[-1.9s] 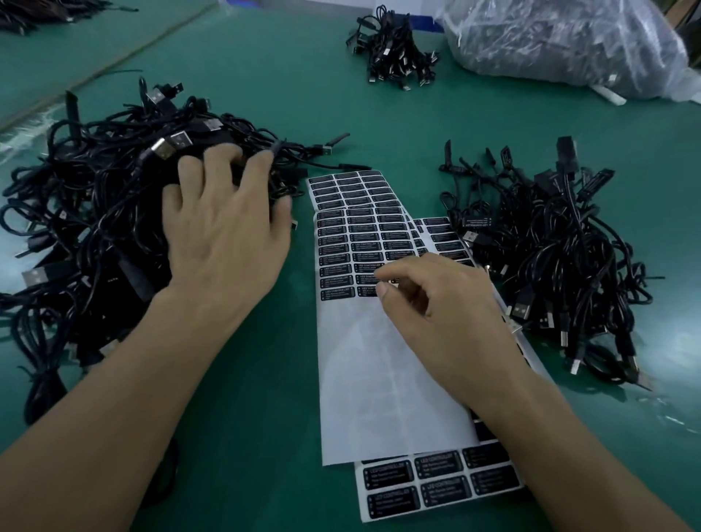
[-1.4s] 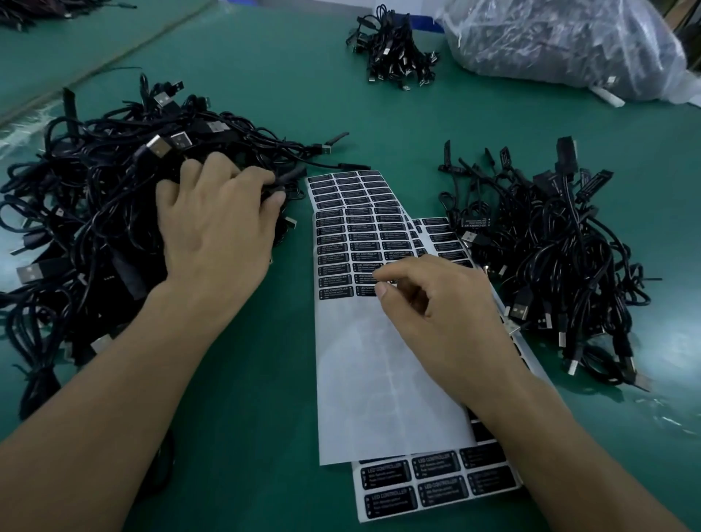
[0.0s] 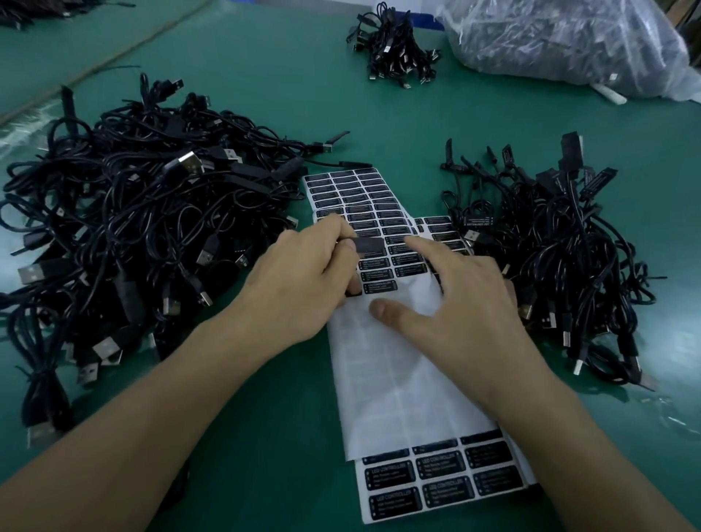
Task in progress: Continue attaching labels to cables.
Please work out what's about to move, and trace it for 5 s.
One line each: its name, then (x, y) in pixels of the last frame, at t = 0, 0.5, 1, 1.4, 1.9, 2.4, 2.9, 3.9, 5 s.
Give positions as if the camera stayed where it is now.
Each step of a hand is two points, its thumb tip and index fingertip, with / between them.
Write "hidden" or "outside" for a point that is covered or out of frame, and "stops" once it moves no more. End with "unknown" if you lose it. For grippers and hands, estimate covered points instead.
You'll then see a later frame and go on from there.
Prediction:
black USB cable: (364, 246) (366, 233) (364, 232) (363, 232) (355, 225) (315, 201) (353, 218) (388, 216) (377, 299)
small black label sticker: (380, 286) (380, 286) (387, 281) (381, 276) (373, 269) (365, 262) (395, 272) (425, 223) (411, 235)
left hand: (350, 243)/(356, 265) (364, 239)/(353, 268) (400, 294)/(366, 257) (388, 286)/(358, 257) (381, 281)/(356, 252) (355, 245)/(326, 239) (386, 263)/(352, 253) (370, 214)/(382, 248) (399, 264)/(406, 265)
right hand: (370, 299)/(403, 231) (420, 274)/(420, 231) (405, 278)/(409, 228) (398, 271)/(417, 259) (403, 273)/(420, 273) (401, 297)/(422, 273) (377, 284)/(396, 287) (435, 235)/(429, 233) (415, 239)/(415, 237)

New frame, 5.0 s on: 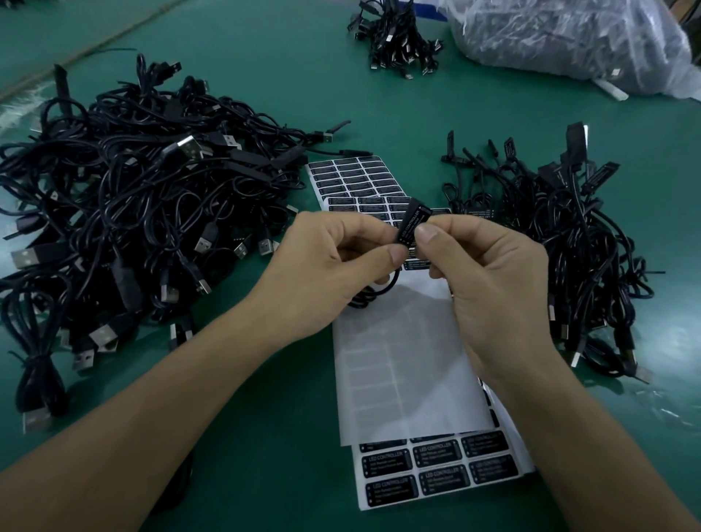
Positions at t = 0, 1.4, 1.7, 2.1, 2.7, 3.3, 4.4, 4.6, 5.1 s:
black USB cable: (378, 289) (376, 291) (376, 292) (376, 292) (376, 296) (377, 297) (386, 299) (410, 247) (360, 266)
small black label sticker: (414, 224) (416, 226) (415, 226) (414, 226) (409, 225) (411, 227) (417, 246) (403, 223) (360, 153)
left hand: (401, 254)/(407, 255) (402, 256)/(409, 251) (407, 257)/(408, 252) (405, 256)/(405, 258) (406, 253)/(406, 258) (404, 255)/(406, 259) (408, 261)/(411, 268) (425, 263)/(404, 278) (368, 168)/(374, 185)
right hand: (417, 228)/(417, 226) (419, 229)/(414, 233) (415, 230)/(416, 230) (414, 230)/(415, 230) (409, 232)/(413, 228) (408, 235)/(412, 236) (410, 225)/(415, 215) (420, 216)/(411, 231) (345, 285)/(345, 274)

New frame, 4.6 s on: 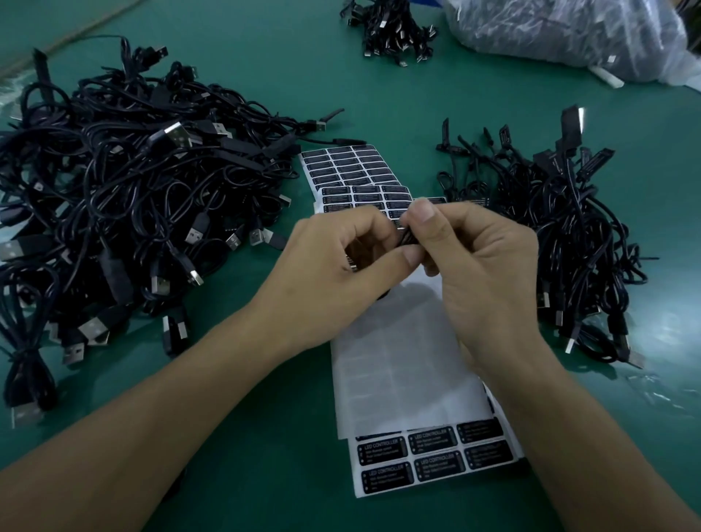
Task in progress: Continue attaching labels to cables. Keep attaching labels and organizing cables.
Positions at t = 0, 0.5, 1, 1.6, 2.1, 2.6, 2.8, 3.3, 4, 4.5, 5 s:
black USB cable: (401, 237) (351, 256) (466, 163) hidden hidden hidden hidden hidden hidden hidden hidden
black USB cable: hidden hidden hidden (278, 147) (296, 171) (419, 235) (366, 190) (353, 191) (367, 212) (367, 212) (360, 202)
half-used sheet of black labels: (392, 305) (392, 305) (392, 305) (392, 305) (392, 305) (392, 305) (383, 303) (406, 268) (399, 285) stops
small black label sticker: (394, 213) (348, 140) (391, 89) hidden hidden hidden hidden hidden hidden hidden hidden
small black label sticker: hidden hidden (347, 270) (347, 270) (347, 270) (347, 270) (347, 270) (347, 270) (368, 257) hidden hidden
left hand: (416, 253)/(395, 268) (357, 156)/(363, 173) (223, 110)/(262, 146) (266, 187)/(254, 144) (280, 171)/(274, 160) (378, 227)/(407, 215) (345, 188)/(329, 210) (361, 202)/(356, 231) (392, 263)/(369, 256) (377, 263)/(366, 266) (381, 252)/(373, 260)
right hand: (411, 205)/(402, 221) (336, 276)/(336, 265) (469, 174)/(468, 183) (537, 184)/(613, 141) (390, 246)/(382, 255) (363, 266)/(397, 220) (356, 271)/(405, 208) (414, 244)/(438, 173) (388, 255)/(402, 183) (389, 255)/(399, 190) (391, 255)/(400, 188)

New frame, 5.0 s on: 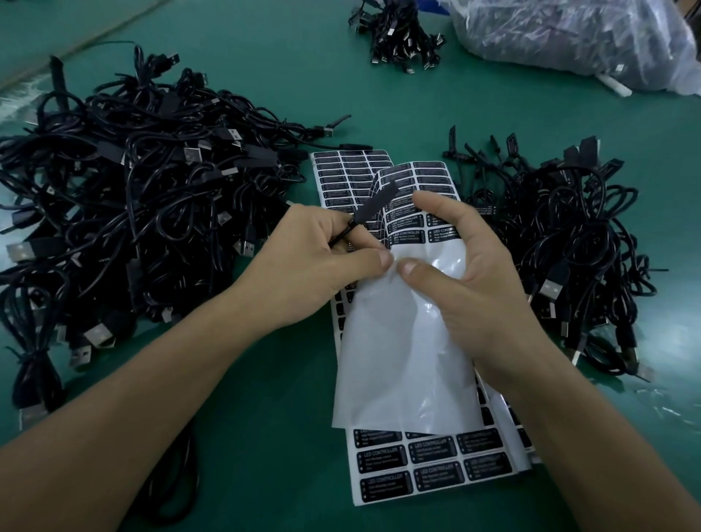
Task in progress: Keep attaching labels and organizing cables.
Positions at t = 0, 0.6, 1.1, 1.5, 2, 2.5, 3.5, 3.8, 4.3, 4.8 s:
black USB cable: (369, 208) (378, 212) (369, 204) (318, 171) (356, 191) (368, 192) (401, 240) (393, 226) (398, 235) (395, 240)
half-used sheet of black labels: (405, 294) (407, 292) (398, 291) (396, 308) (393, 313) stops
small black label sticker: hidden hidden hidden (359, 229) (384, 246) (392, 247) (416, 214) (410, 219) (408, 221) (403, 223)
left hand: (389, 259)/(381, 266) (389, 254)/(379, 263) (378, 247)/(370, 264) (335, 208)/(320, 232) (377, 232)/(374, 254) (384, 211)/(367, 241) (398, 257)/(407, 246) (389, 246)/(402, 238) (404, 257)/(410, 234) (402, 260)/(404, 240)
right hand: (399, 261)/(409, 195) (396, 256)/(417, 190) (397, 260)/(409, 193) (385, 281)/(409, 202) (375, 256)/(400, 261) (397, 260)/(392, 268) (420, 225)/(412, 221) (408, 224)/(408, 220) (407, 229)/(406, 227) (402, 228)/(404, 224)

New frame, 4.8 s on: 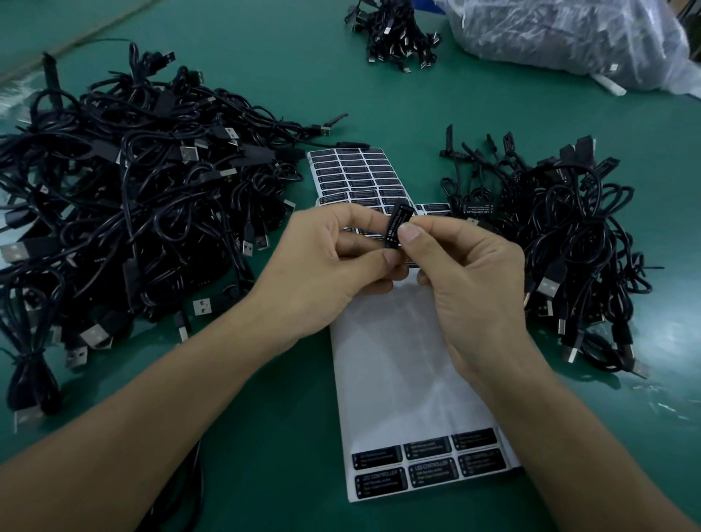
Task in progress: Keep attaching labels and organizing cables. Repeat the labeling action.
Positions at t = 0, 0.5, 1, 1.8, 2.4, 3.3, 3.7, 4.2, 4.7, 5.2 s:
black USB cable: (392, 239) (382, 267) (383, 268) (401, 244) (377, 194) (590, 178) hidden hidden hidden hidden
black USB cable: hidden hidden hidden hidden hidden (246, 296) (244, 290) (239, 288) (246, 294) (312, 364)
small black label sticker: (400, 223) (402, 218) (398, 222) (418, 221) (386, 176) hidden hidden hidden hidden hidden
left hand: (399, 259)/(401, 240) (395, 243)/(403, 244) (390, 245)/(399, 250) (405, 250)/(410, 245) (386, 200)/(403, 196) (262, 163)/(265, 146) (268, 182)/(232, 132) (242, 173)/(223, 156) (265, 145)/(252, 142) (366, 223)/(386, 202)
right hand: (398, 227)/(400, 224) (399, 226)/(400, 223) (395, 232)/(397, 227) (392, 227)/(404, 220) (373, 247)/(369, 217) (548, 179)/(550, 184) (439, 214)/(436, 214) (376, 262)/(372, 268) (396, 256)/(409, 227) (384, 268)/(406, 225)

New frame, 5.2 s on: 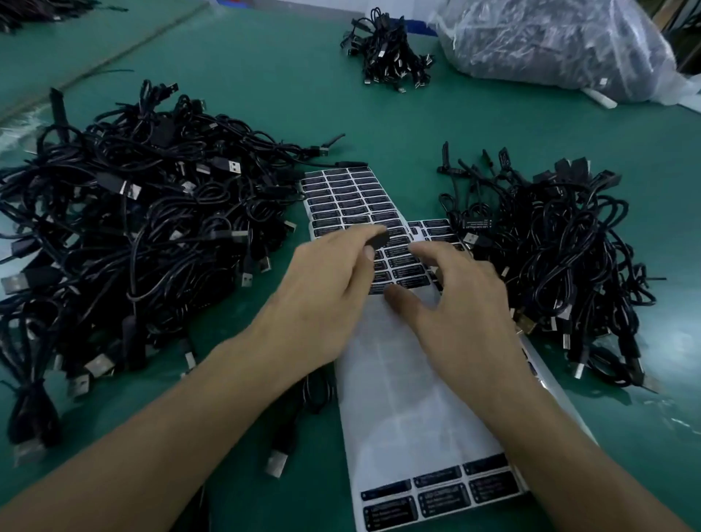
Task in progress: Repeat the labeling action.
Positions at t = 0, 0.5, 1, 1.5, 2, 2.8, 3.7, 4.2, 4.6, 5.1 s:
black USB cable: (315, 386) (312, 373) (316, 374) (338, 381) (338, 377) (323, 375) (324, 369) (333, 382) stops
half-used sheet of black labels: (389, 335) (392, 322) (399, 322) (398, 324) (392, 331) (387, 331) (385, 351) stops
small black label sticker: hidden hidden (405, 267) (405, 267) hidden hidden (383, 269) (396, 278) (396, 267) (399, 267)
left hand: (367, 243)/(386, 221) (370, 250)/(373, 250) (361, 244)/(377, 247) (395, 273)/(368, 263) (397, 269)/(356, 264) (388, 270)/(340, 262) (359, 253)/(324, 252) (382, 261)/(341, 260) (378, 270)/(346, 262) (380, 273)/(343, 260)
right hand: (386, 286)/(406, 243) (398, 285)/(398, 244) (422, 265)/(431, 231) (395, 278)/(426, 257) (402, 269)/(422, 255) (404, 272)/(426, 267) (394, 282)/(413, 279) (394, 276)/(398, 285) (391, 280)/(403, 274) (397, 283)/(415, 271)

